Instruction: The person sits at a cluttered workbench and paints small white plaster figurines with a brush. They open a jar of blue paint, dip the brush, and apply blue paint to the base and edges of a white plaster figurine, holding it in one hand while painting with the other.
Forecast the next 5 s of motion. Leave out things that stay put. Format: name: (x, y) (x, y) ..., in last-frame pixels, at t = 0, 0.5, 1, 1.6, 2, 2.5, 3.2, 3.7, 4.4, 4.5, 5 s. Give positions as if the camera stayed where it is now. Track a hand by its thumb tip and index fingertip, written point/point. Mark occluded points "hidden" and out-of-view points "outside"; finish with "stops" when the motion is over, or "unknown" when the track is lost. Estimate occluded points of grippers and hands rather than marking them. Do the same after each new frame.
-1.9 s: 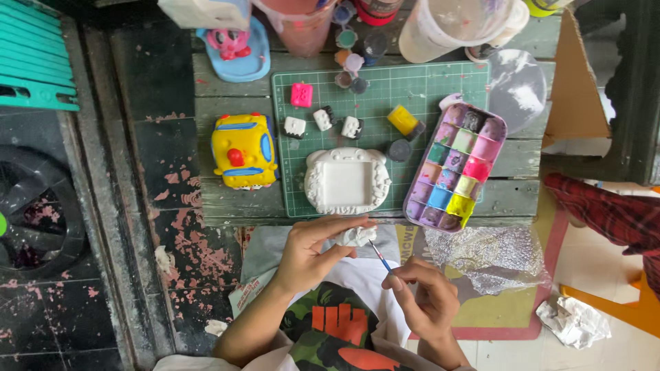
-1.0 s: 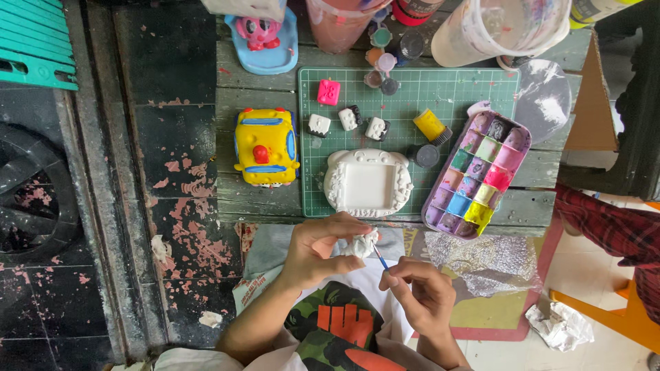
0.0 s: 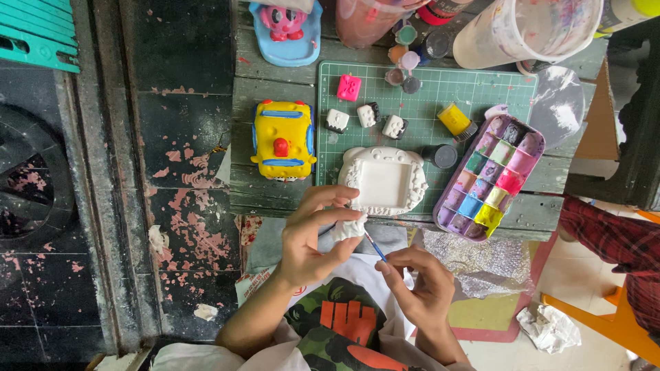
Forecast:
small white plaster figurine: (349, 228) (349, 224) (351, 228) (353, 231) (366, 233) (367, 217) (390, 179) (321, 204) (328, 215) (330, 217) (350, 217)
thin blue paintbrush: (377, 250) (379, 249) (386, 252) (396, 242) (397, 237) (410, 222) (421, 164) (352, 171) (361, 187) (362, 189) (384, 191)
purple paint palette tray: (490, 177) (490, 177) (490, 177) (490, 177) (490, 177) (490, 177) (490, 177) (490, 177) (490, 177) (486, 183) (517, 177)
left hand: (356, 240)/(356, 217) (353, 240)/(362, 215) (353, 246)/(361, 220) (360, 247)/(366, 218) (370, 248)/(370, 228) (370, 232)/(379, 209) (426, 179)/(402, 179) (352, 191)/(336, 206) (355, 206)/(340, 218) (359, 205)/(343, 217) (377, 208)/(363, 220)
right hand: (385, 268)/(396, 258) (387, 270)/(391, 261) (390, 273)/(394, 262) (400, 264)/(410, 247) (399, 254)/(399, 235) (414, 245)/(419, 236) (430, 192)/(458, 204) (473, 201)/(497, 196) (442, 237)/(492, 248) (436, 232)/(486, 246) (464, 239)/(508, 239)

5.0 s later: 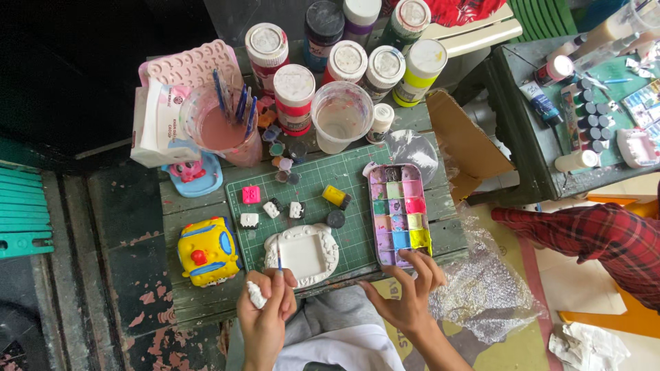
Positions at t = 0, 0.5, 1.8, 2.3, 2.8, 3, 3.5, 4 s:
small white plaster figurine: (256, 295) (257, 294) (233, 299) (225, 302) (225, 303) (230, 301) (229, 300) (232, 278)
thin blue paintbrush: (279, 264) (279, 260) (256, 269) (249, 269) (248, 271) (252, 270) (253, 269) (259, 249)
small yellow paint pot with black lid: (336, 196) (336, 196) (325, 176) (322, 178) (322, 167) stops
small black paint pot: (335, 218) (335, 218) (335, 218) (335, 218) (335, 218) (335, 218) (321, 187) (323, 183)
left hand: (278, 280)/(269, 293) (278, 276)/(271, 290) (254, 283)/(246, 297) (246, 285)/(240, 299) (246, 287)/(240, 301) (250, 286)/(243, 299) (249, 284)/(243, 299) (256, 263)/(245, 274)
right hand: (364, 280)/(385, 268) (351, 195)/(357, 182) (320, 196)/(325, 181) (313, 185)/(321, 178) (313, 181)/(326, 172) (317, 206)/(328, 180) (307, 201)/(317, 181) (332, 88)/(347, 79)

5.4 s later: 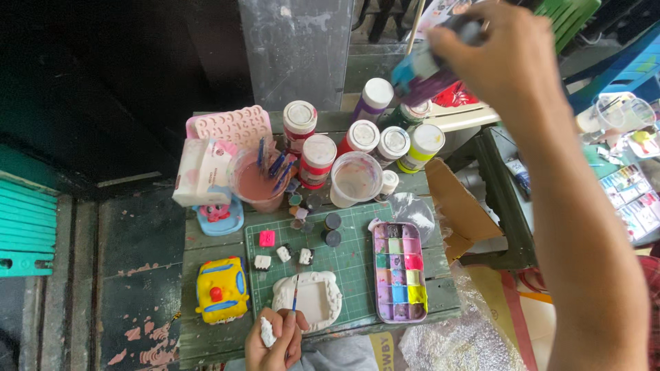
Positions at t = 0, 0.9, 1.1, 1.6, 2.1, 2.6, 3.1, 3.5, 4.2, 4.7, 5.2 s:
small white plaster figurine: (267, 332) (284, 308) (294, 310) (297, 321) (293, 330) (286, 322) (283, 332) (277, 350) (299, 369) outside (279, 354)
thin blue paintbrush: (295, 302) (309, 284) (319, 287) (322, 294) (320, 306) (313, 306) (308, 315) (297, 332) (304, 338) (284, 339) (283, 326)
large blue paint jar with black lid: (433, 64) (337, 116) (337, 116) (337, 116) (337, 116) (337, 116) (335, 113) (392, 117) (374, 305) (381, 234) (371, 232)
purple paint jar with white lid: (373, 100) (373, 100) (364, 100) (388, 85) (372, 105) (378, 110) (384, 114) stops
left hand: (290, 318)/(278, 331) (313, 291)/(300, 294) (322, 290)/(311, 297) (324, 301)/(312, 309) (321, 311)/(308, 317) (317, 303)/(306, 308) (306, 305)/(297, 300) (294, 337)/(292, 320) (283, 353)/(299, 367) (279, 346)/(287, 363) (299, 343)/(292, 357)
right hand: (434, 36)/(462, 20) (325, 107)/(336, 79) (360, 103)/(356, 74) (383, 80)/(398, 45) (363, 109)/(373, 76) (334, 104)/(349, 71) (326, 122)/(327, 79) (415, 141)/(449, 101) (382, 324)/(393, 294) (373, 256)/(398, 230) (367, 244)/(389, 219)

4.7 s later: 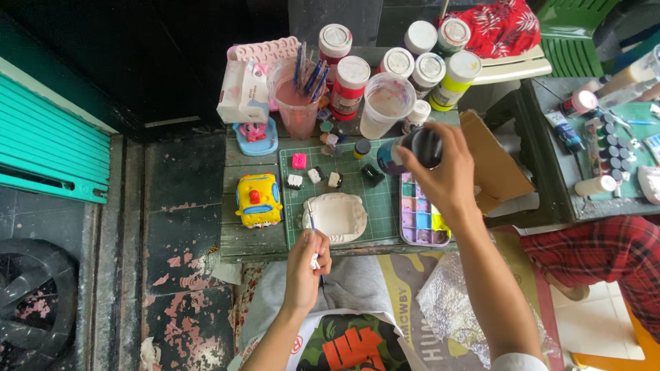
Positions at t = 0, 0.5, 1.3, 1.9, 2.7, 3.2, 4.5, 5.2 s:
small white plaster figurine: (315, 261) (308, 243) (307, 247) (305, 249) (294, 249) (295, 243) (276, 235) (262, 236)
thin blue paintbrush: (313, 229) (313, 220) (313, 223) (311, 224) (301, 224) (301, 219) (285, 211) (272, 211)
small black paint pot: (372, 174) (372, 174) (372, 174) (372, 174) (359, 170) (351, 166) hidden hidden
large blue paint jar with black lid: (409, 151) (400, 150) (400, 152) (399, 155) (387, 145) stops
left hand: (309, 233)/(316, 250) (327, 234)/(320, 247) (328, 238)/(315, 250) (327, 241)/(313, 253) (316, 241)/(302, 253) (316, 236)/(303, 248) (299, 228)/(285, 239) (286, 229)/(270, 239)
right hand: (402, 152)/(429, 126) (397, 143)/(420, 121) (393, 157)/(419, 129) (389, 159)/(415, 134) (364, 184)/(359, 170) (357, 171)/(345, 153) (336, 144)/(336, 128) (332, 147)/(333, 134)

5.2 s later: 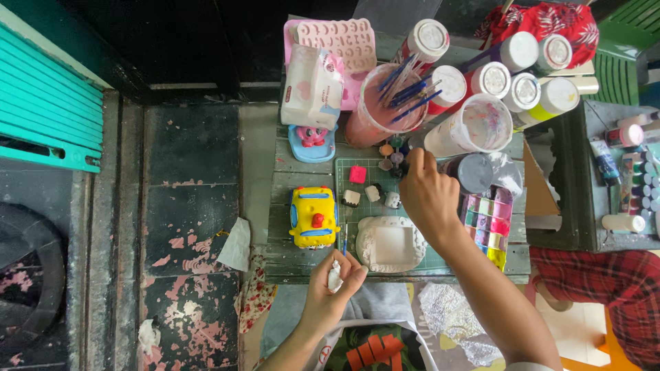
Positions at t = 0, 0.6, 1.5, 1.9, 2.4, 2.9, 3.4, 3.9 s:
small white plaster figurine: (334, 276) (340, 286) (354, 292) (370, 306) (386, 320) (387, 332) (391, 346) (383, 321)
thin blue paintbrush: (344, 248) (349, 257) (364, 264) (382, 277) (398, 293) (401, 316) (409, 331) (402, 305)
small yellow paint pot with black lid: hidden hidden (415, 178) (428, 175) stops
left hand: (362, 273)/(343, 280) (368, 282)/(348, 290) (380, 289)/(361, 297) (396, 304)/(377, 311) (411, 318)/(393, 325) (407, 332)/(393, 334) (410, 343)/(401, 345) (403, 320)/(392, 323)
right hand: (408, 175)/(413, 163) (408, 176)/(413, 168) (412, 180)/(432, 179) (460, 245)/(461, 237) (544, 293)/(488, 252) (526, 307)/(472, 266) (531, 314)/(476, 270) (547, 289)/(493, 246)

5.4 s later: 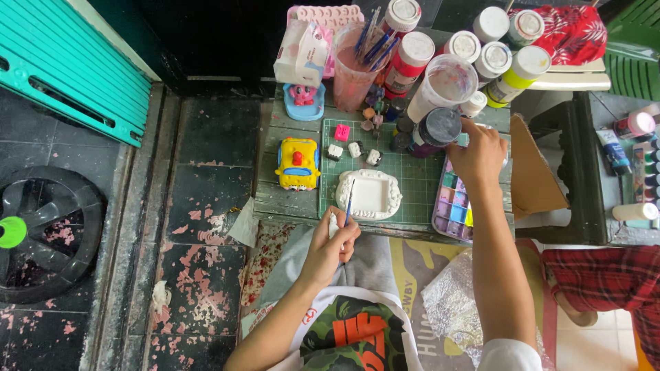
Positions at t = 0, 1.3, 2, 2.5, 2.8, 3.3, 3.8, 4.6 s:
small white plaster figurine: (333, 225) (371, 193) (374, 185) (374, 186) (373, 185) (361, 178) (370, 182) (369, 187)
thin blue paintbrush: (348, 213) (380, 180) (389, 173) (387, 173) (385, 172) (375, 163) (388, 170) (386, 173)
small blue paint pot: hidden (406, 189) (409, 186) (408, 186) (409, 183) (395, 180) (396, 192) (400, 191)
small black paint pot lid: hidden (422, 188) hidden hidden hidden hidden (439, 178) (424, 167)
left hand: (354, 226)/(340, 228) (398, 185)/(375, 194) (399, 176)/(378, 189) (399, 177)/(377, 189) (398, 172)/(376, 187) (381, 166)/(369, 182) (380, 173)/(392, 183) (383, 175)/(391, 181)
right hand: (446, 136)/(457, 112) (418, 204)/(421, 185) (431, 214)/(422, 190) (433, 213)/(421, 185) (431, 209)/(418, 187) (431, 201)/(435, 181) (430, 193)/(443, 171) (422, 205)/(437, 166)

